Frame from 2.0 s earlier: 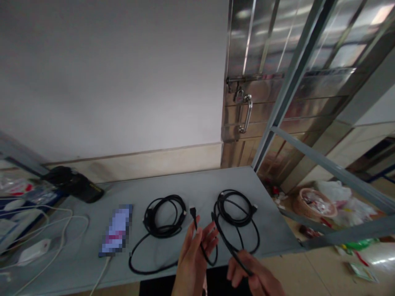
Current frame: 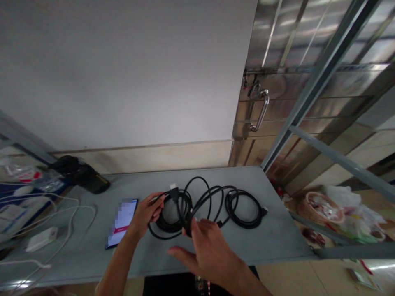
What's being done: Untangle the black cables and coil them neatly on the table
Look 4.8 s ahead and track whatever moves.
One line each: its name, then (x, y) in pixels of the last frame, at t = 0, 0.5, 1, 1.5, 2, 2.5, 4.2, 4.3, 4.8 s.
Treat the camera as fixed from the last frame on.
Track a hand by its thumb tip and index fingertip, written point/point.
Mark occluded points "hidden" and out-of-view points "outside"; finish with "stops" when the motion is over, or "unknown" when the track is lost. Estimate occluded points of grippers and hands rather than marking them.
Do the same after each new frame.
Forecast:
black HDMI cable: (202, 206) (173, 203) (171, 204) stops
black HDMI cable: (244, 209) (244, 209) (244, 209) (244, 209) (244, 213) (241, 221) (231, 222) (230, 224) (236, 232)
left hand: (168, 198)/(166, 196) (159, 203)/(155, 196) (170, 222)/(171, 210) (175, 226)/(175, 218) (184, 247)/(188, 239) unknown
right hand: (166, 257)/(179, 234) (166, 227)/(169, 224) (164, 230)/(173, 218) (209, 215)/(206, 204) (237, 231)/(241, 226) (233, 239)/(233, 236) (367, 246)/(361, 264) (358, 244)/(347, 254) (292, 249)/(276, 243)

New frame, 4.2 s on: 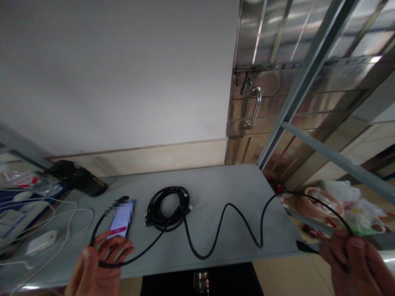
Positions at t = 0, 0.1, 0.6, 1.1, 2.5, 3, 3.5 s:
black HDMI cable: (168, 208) (168, 208) (168, 208) (168, 208) (168, 210) (168, 209) (177, 211)
black HDMI cable: (168, 207) (168, 207) (168, 207) (168, 207) (168, 208) (168, 209) (177, 210)
black HDMI cable: (222, 220) (221, 222) (230, 229) (219, 230) (168, 206) (168, 207) (176, 209)
left hand: (95, 245)/(110, 237) (102, 243)/(118, 236) (193, 231)/(200, 219) (212, 224)/(218, 220) (155, 211)/(154, 209) (154, 213)/(148, 204) (151, 213)/(154, 207)
right hand: (354, 239)/(349, 258) (345, 238)/(336, 248) (282, 244)/(268, 239) (239, 257)/(230, 257) (173, 212)/(174, 209) unknown

